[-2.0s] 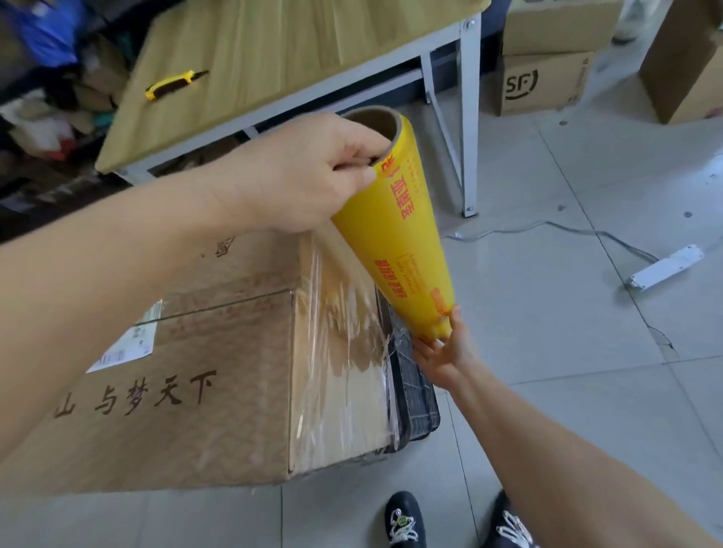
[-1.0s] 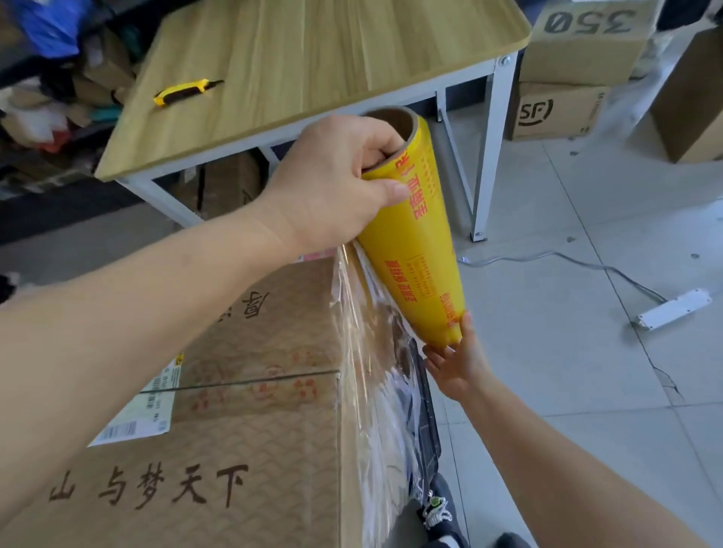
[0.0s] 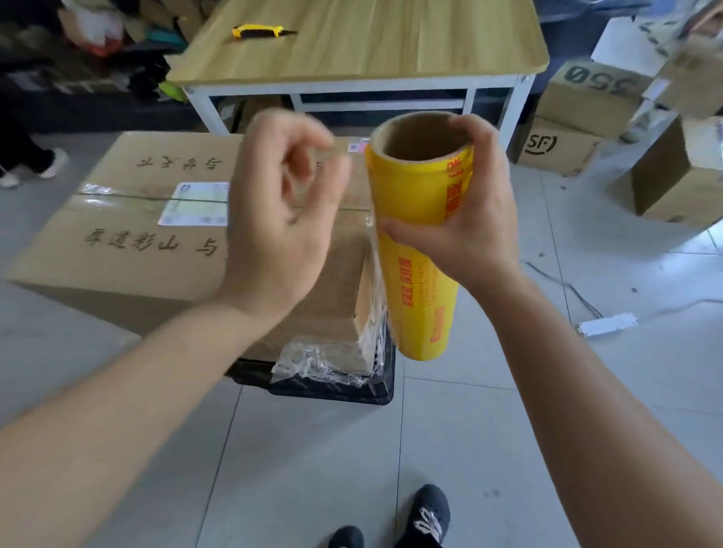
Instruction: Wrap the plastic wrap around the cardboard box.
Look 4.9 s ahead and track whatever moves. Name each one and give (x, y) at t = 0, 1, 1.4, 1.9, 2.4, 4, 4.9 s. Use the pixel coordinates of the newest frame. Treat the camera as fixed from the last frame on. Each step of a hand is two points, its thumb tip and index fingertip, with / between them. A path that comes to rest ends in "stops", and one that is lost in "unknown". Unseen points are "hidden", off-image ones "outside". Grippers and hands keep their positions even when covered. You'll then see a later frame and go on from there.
yellow roll of plastic wrap: (421, 237) (321, 401) (116, 477) outside outside hidden outside
left hand: (348, 159)/(343, 155) (227, 403)/(218, 397) (90, 438)/(93, 432) outside (42, 280)/(58, 277) unknown
right hand: (387, 213)/(450, 124) (276, 391)/(368, 293) (43, 461)/(135, 320) outside outside unknown

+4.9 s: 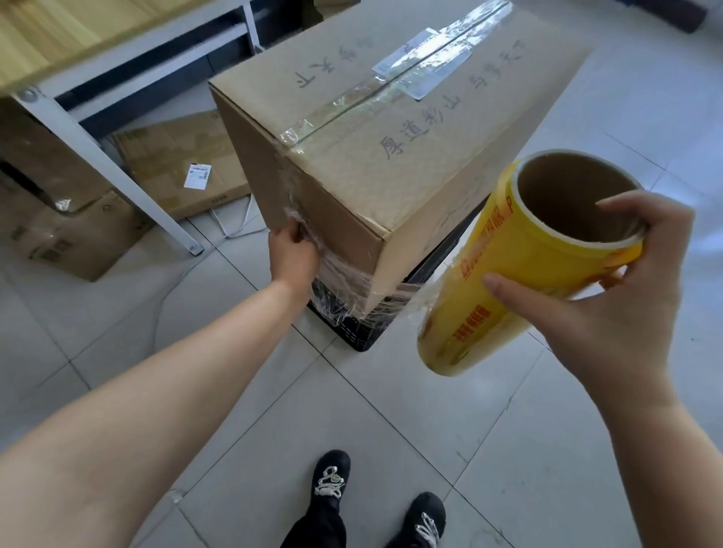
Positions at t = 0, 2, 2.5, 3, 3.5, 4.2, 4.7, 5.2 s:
yellow roll of plastic wrap: (522, 266) (612, 96) (617, 91) (613, 94) (617, 104) (609, 109) (617, 104) (538, 137)
right hand: (493, 278)/(606, 204) (592, 102)/(631, 54) (597, 94)/(644, 45) (594, 102)/(630, 53) (594, 107)/(627, 51) (587, 117)/(624, 53) (631, 91)/(585, 118) (510, 190)/(506, 206)

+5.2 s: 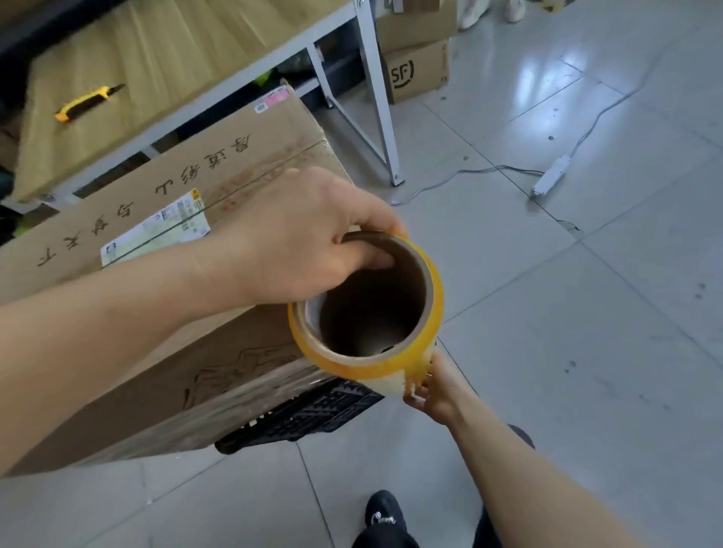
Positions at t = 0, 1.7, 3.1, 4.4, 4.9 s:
yellow roll of plastic wrap: (371, 316) (407, 226) (407, 199) (366, 141) (356, 122)
left hand: (397, 249)/(418, 241) (452, 107)/(431, 113) (485, 109)/(425, 162) (401, 3)/(391, 53) outside/(343, 5)
right hand: (414, 343)/(405, 362) (462, 267)/(452, 278) (456, 232)/(435, 252) (422, 174)/(401, 208) (408, 158)/(395, 189)

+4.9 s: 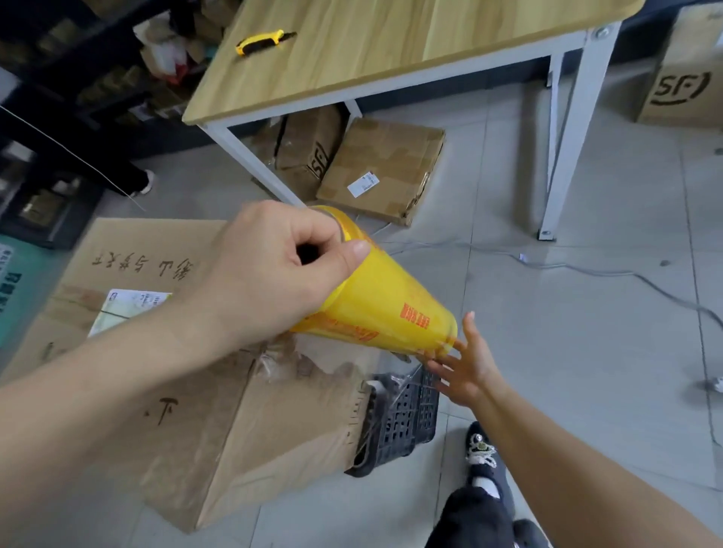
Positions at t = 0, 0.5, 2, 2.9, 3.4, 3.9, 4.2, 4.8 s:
yellow roll of plastic wrap: (371, 296) (370, 249) (347, 205) (320, 191) (292, 189) (278, 203) (260, 190) (234, 187)
left hand: (366, 239)/(305, 273) (354, 148)/(340, 148) (309, 97)/(321, 118) (268, 47)/(273, 118) (239, 73)/(225, 93) (220, 89)/(232, 121) (212, 78)/(221, 135) (171, 77)/(190, 124)
right hand: (472, 312)/(435, 331) (458, 261)/(417, 289) (437, 221)/(417, 262) (384, 202)/(376, 244) (350, 188)/(361, 231) (331, 196)/(351, 233) (319, 187)/(336, 221) (292, 174)/(313, 215)

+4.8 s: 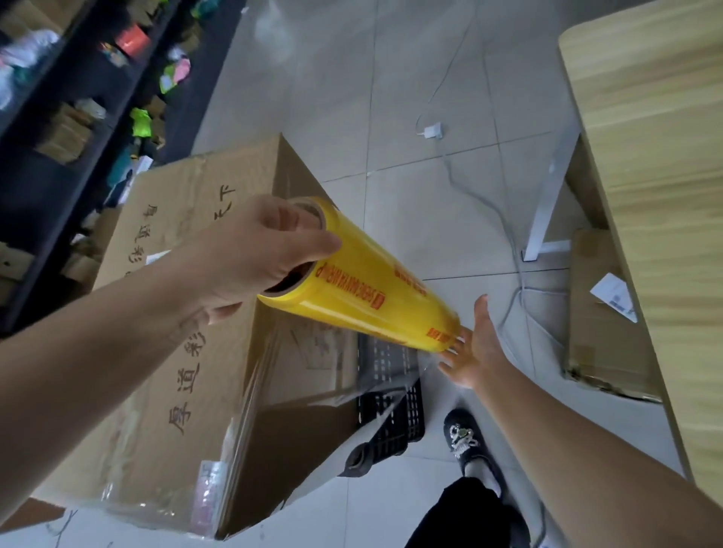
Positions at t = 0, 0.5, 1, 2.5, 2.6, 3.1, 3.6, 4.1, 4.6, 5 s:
yellow roll of plastic wrap: (361, 288) (340, 248) (349, 200) (315, 140) (309, 133) (299, 129) (291, 139) (280, 159) (261, 159) (242, 157)
left hand: (358, 237)/(334, 271) (313, 137)/(325, 188) (349, 70)/(296, 133) (305, 17)/(290, 63) (289, 24)/(271, 63) (282, 32)/(269, 75) (283, 74)/(287, 52) (255, 62)/(263, 83) (203, 66)/(227, 95) (169, 80)/(182, 90)
right hand: (482, 295)/(446, 327) (449, 247)/(423, 288) (437, 208)/(416, 256) (390, 149)/(371, 195) (386, 148)/(367, 188) (373, 136)/(358, 184) (356, 154)/(343, 189) (329, 169)/(323, 198) (307, 154)/(326, 198) (288, 159)/(304, 195)

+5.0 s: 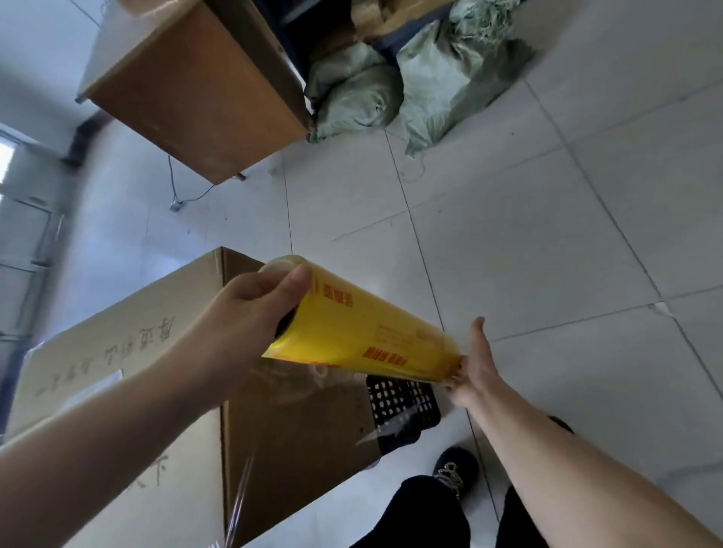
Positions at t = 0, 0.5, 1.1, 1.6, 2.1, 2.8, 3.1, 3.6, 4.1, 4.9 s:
yellow roll of plastic wrap: (361, 330) (331, 297) (310, 258) (296, 236) (278, 228) (251, 240) (239, 252) (229, 247) (216, 259) (181, 279)
left hand: (308, 261)/(316, 282) (264, 219)/(279, 238) (247, 152)/(242, 231) (244, 132)/(226, 195) (241, 141)/(221, 194) (183, 160)/(189, 174) (161, 158)/(182, 184) (143, 147)/(151, 197) (127, 176)/(143, 215) (74, 224)/(108, 223)
right hand: (480, 314)/(441, 346) (442, 273)/(413, 313) (405, 233)/(389, 282) (377, 211)/(362, 256) (357, 203)/(351, 256) (321, 212)/(328, 264) (308, 225)/(315, 272) (279, 233)/(289, 275) (261, 244)/(286, 278) (242, 256)/(267, 286)

